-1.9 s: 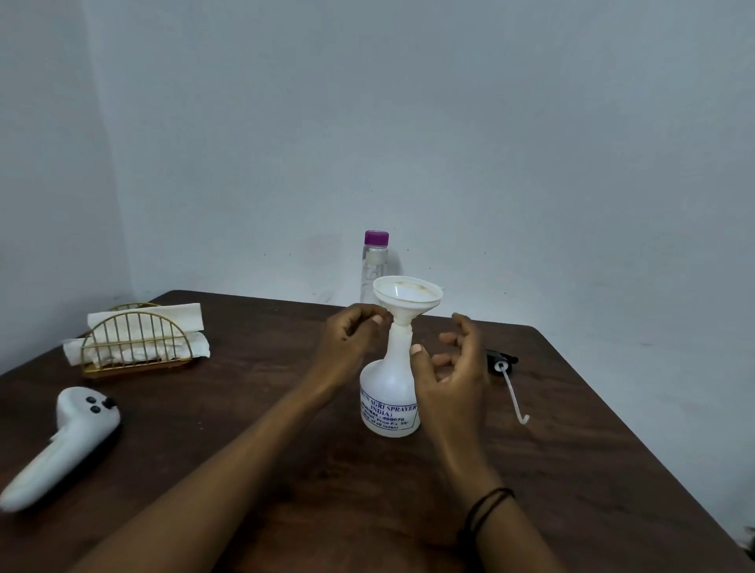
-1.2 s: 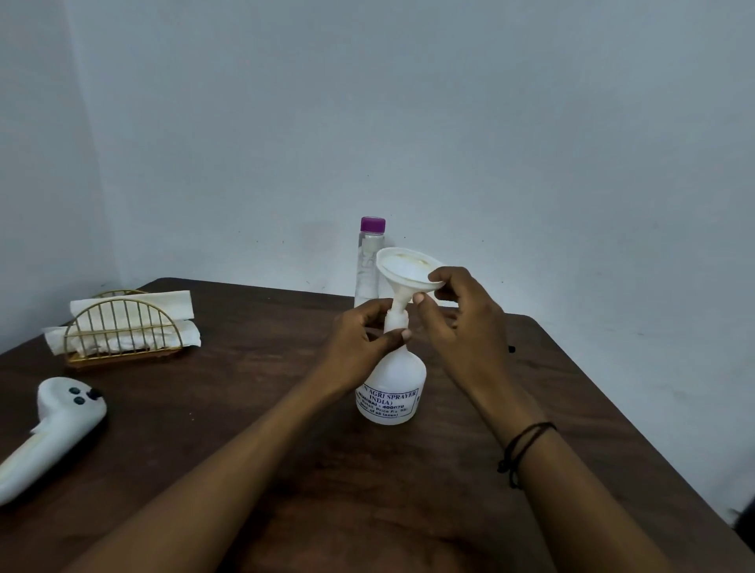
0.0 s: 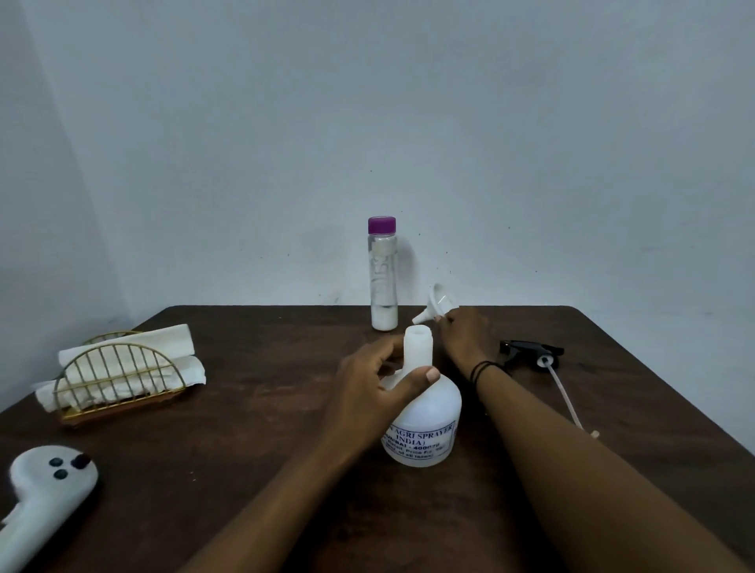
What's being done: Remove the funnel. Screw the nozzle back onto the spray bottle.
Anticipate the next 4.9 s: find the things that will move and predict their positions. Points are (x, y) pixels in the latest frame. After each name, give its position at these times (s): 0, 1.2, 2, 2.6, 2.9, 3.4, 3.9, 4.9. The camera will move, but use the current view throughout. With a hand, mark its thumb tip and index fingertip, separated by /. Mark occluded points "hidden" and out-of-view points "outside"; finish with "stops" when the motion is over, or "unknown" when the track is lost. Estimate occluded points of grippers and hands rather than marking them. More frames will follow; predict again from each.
white plastic funnel: (438, 305) (423, 363) stops
black spray nozzle with tube: (533, 353) (535, 364) (514, 161) (495, 56) (476, 85) (415, 232) (383, 324) (389, 324)
left hand: (435, 367)/(423, 344) (435, 368)/(419, 365) (437, 365)/(419, 365) (436, 365)/(426, 347) (433, 363)/(424, 350) (435, 364)/(427, 366) (435, 362)/(419, 378) (430, 361)/(424, 374)
right hand: (438, 315)/(444, 328) (536, 351)/(548, 359) (507, 197)/(524, 202) (483, 143)/(513, 137) (468, 162)/(504, 153) (432, 255)/(466, 228) (404, 333)/(406, 328) (407, 330)/(419, 324)

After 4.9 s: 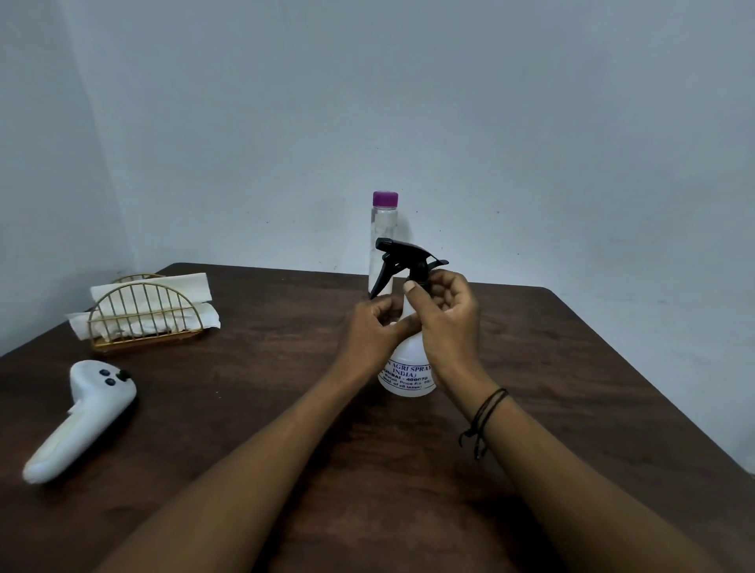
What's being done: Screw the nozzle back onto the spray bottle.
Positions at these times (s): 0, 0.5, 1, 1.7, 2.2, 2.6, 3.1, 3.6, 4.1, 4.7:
black spray nozzle with tube: (407, 259) (407, 257) (409, 257) (407, 257) (413, 260) (430, 262) (437, 263) (485, 321) (472, 329) (556, 263)
white labelled spray bottle: (408, 360) (408, 361) (407, 362) (406, 357) (410, 364) (426, 371) (462, 375) (611, 416) (604, 417) (552, 369)
left hand: (425, 310)/(419, 321) (422, 312)/(417, 319) (423, 308)/(412, 320) (397, 322)/(395, 306) (394, 327)/(396, 324) (382, 296)/(385, 302) (363, 291)/(364, 303) (341, 284)/(340, 305) (353, 294)/(347, 318) (359, 298)/(354, 322)
right hand: (408, 284)/(418, 279) (410, 284)/(417, 281) (407, 281)/(413, 279) (399, 284)/(407, 277) (380, 296)/(373, 279) (402, 292)/(400, 292) (408, 298)/(409, 294) (480, 353)/(500, 369) (459, 363)/(462, 361) (529, 294)/(525, 282)

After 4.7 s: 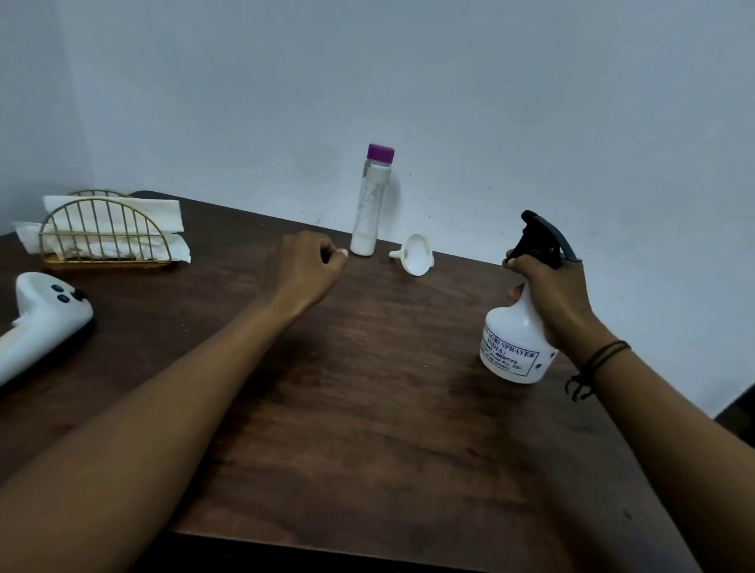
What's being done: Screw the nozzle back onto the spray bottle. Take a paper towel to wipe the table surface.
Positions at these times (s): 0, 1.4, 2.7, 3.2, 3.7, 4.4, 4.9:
folded white paper towel: (116, 215) (116, 215) (167, 179) (299, 222) (393, 298) (400, 330) (322, 340)
left hand: (344, 249)/(335, 272) (281, 205)/(282, 214) (188, 182)/(196, 214) (286, 206)/(286, 193) (339, 266)/(339, 252) (321, 258)/(325, 263) (322, 262)/(324, 269)
right hand: (512, 266)/(510, 253) (290, 195)/(285, 208) (227, 172)/(218, 167) (327, 225)/(331, 215) (420, 305)/(413, 303) (390, 309)/(399, 323) (343, 343)/(323, 339)

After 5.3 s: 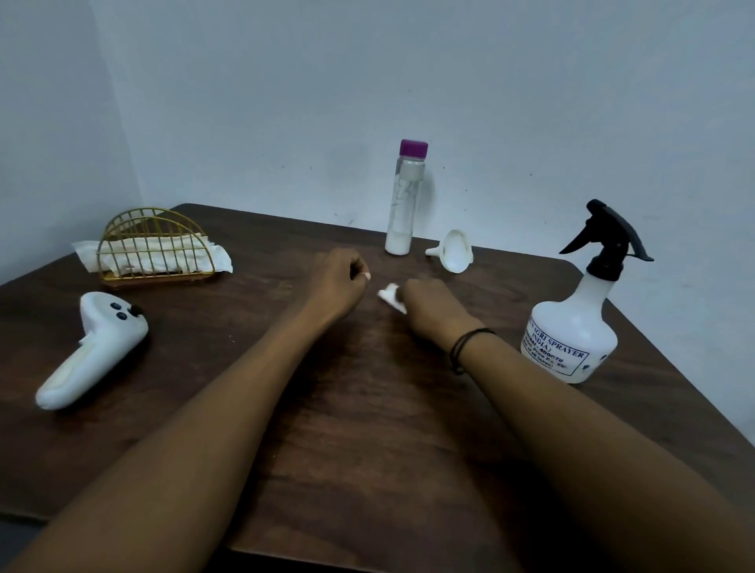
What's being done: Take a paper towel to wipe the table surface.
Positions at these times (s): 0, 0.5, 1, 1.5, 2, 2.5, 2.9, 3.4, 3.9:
folded white paper towel: (393, 298) (417, 327) (490, 363) (606, 369) outside outside outside (693, 485) outside
left hand: (364, 270)/(366, 277) (392, 295)/(394, 296) (466, 316)/(475, 320) (568, 341)/(581, 328) outside outside outside outside outside
right hand: (398, 298)/(401, 303) (440, 334)/(414, 324) (493, 355)/(474, 336) (593, 347)/(594, 324) outside outside outside (716, 507)/(709, 501) (701, 519)/(709, 518)

